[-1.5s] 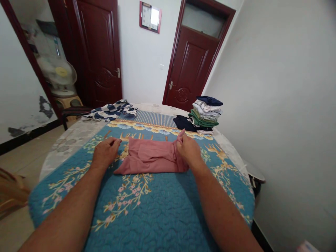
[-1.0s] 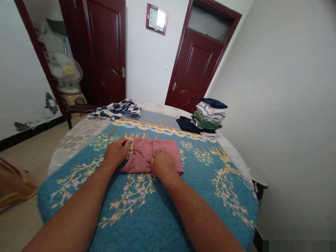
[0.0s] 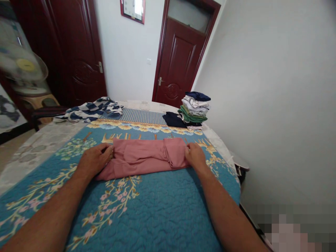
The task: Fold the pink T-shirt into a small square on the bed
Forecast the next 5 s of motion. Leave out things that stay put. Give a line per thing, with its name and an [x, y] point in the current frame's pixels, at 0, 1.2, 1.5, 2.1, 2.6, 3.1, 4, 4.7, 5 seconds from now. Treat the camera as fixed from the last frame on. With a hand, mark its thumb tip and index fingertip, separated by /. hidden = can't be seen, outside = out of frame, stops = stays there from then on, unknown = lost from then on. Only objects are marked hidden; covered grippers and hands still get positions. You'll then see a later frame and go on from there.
pink T-shirt: [146, 157] [154, 156] [151, 156] [143, 157] [143, 157] [145, 157] [146, 155] [144, 155] [143, 155]
left hand: [113, 147]/[113, 151] [115, 148]/[114, 153] [115, 148]/[114, 153] [115, 148]/[114, 153] [116, 148]/[115, 153] [116, 148]/[114, 153] [183, 173]/[187, 163] [179, 169]/[182, 162] [178, 170]/[182, 165]
right hand: [187, 149]/[187, 148] [205, 142]/[204, 141] [205, 142]/[200, 139] [182, 149]/[179, 145] [183, 145]/[181, 141] [176, 153]/[177, 152] [190, 151]/[184, 147] [177, 142]/[180, 138] [179, 140]/[181, 138]

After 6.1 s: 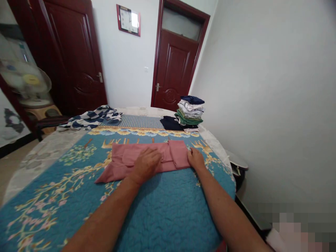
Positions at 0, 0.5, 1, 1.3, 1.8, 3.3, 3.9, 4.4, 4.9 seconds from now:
pink T-shirt: [144, 157] [149, 159] [147, 159] [141, 159] [137, 161] [137, 157] [137, 155] [136, 156] [139, 157]
left hand: [158, 160]/[161, 160] [90, 149]/[93, 152] unknown
right hand: [189, 151]/[189, 148] [185, 149]/[187, 154] [181, 142]/[184, 145] [168, 142]/[170, 143] [146, 155]/[151, 153] [156, 143]/[161, 141] [156, 151]/[159, 149] [159, 166]/[163, 154] [165, 150]/[166, 156]

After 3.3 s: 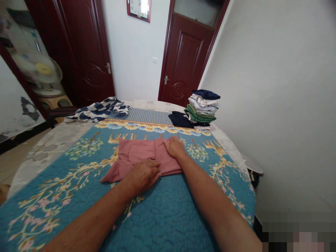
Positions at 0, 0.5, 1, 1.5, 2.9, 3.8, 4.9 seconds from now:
left hand: [161, 173]/[160, 176] [159, 168]/[157, 170] [158, 175]/[156, 175] [156, 174]/[154, 174] [119, 147]/[120, 153] [120, 147]/[120, 153] [144, 164]/[137, 152]
right hand: [165, 141]/[170, 139] [166, 150]/[168, 147] [168, 166]/[172, 153] [175, 149]/[175, 156] [153, 144]/[155, 142] [132, 150]/[133, 155] [157, 144]/[157, 140]

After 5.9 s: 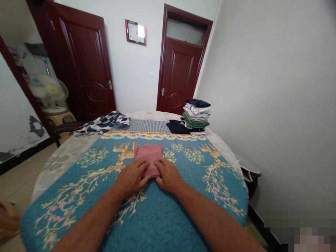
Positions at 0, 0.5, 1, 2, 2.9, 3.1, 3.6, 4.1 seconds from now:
pink T-shirt: [149, 157] [149, 158] [152, 161] [159, 162] [159, 163] stops
left hand: [149, 176]/[151, 164] [140, 175]/[152, 162] [144, 172]/[149, 163] [148, 162]/[148, 158] [144, 169]/[142, 161] [142, 172]/[141, 161] [149, 155]/[145, 159] [144, 156]/[139, 162]
right hand: [157, 178]/[155, 163] [160, 172]/[156, 168] [159, 170]/[157, 156] [172, 150]/[171, 149] [172, 166]/[172, 152] [172, 168]/[171, 154] [175, 156]/[174, 152] [172, 157]/[170, 157]

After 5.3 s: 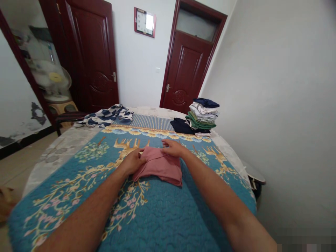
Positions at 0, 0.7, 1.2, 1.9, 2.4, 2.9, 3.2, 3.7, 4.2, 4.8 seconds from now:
pink T-shirt: [159, 165] [162, 154] [167, 150] stops
left hand: [149, 159]/[148, 152] [135, 142]/[137, 144] [148, 152]/[146, 148] [165, 152]/[165, 145] [165, 156]/[161, 145] [165, 169]/[165, 154] [166, 173]/[165, 156] [165, 174]/[162, 157] [163, 173]/[155, 156] [154, 163]/[152, 159]
right hand: [163, 151]/[160, 143] [165, 140]/[162, 138] [173, 165]/[171, 169] [168, 152]/[172, 144] [170, 156]/[174, 146] [168, 166]/[168, 152] [165, 169]/[166, 153] [169, 167]/[174, 152] [175, 164]/[183, 154] [184, 155]/[183, 159]

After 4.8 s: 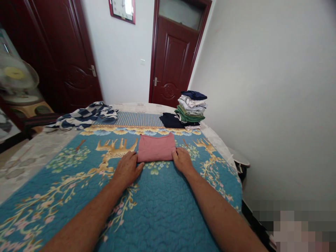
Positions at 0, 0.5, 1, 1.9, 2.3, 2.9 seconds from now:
left hand: [143, 163]/[140, 159] [141, 153]/[137, 147] [145, 147]/[140, 142] [145, 145]/[144, 140] [147, 149]/[146, 141] [153, 150]/[153, 142]
right hand: [174, 151]/[173, 155] [173, 151]/[173, 155] [172, 151]/[175, 156] [168, 152]/[169, 156] [166, 151]/[164, 161] [172, 150]/[167, 147]

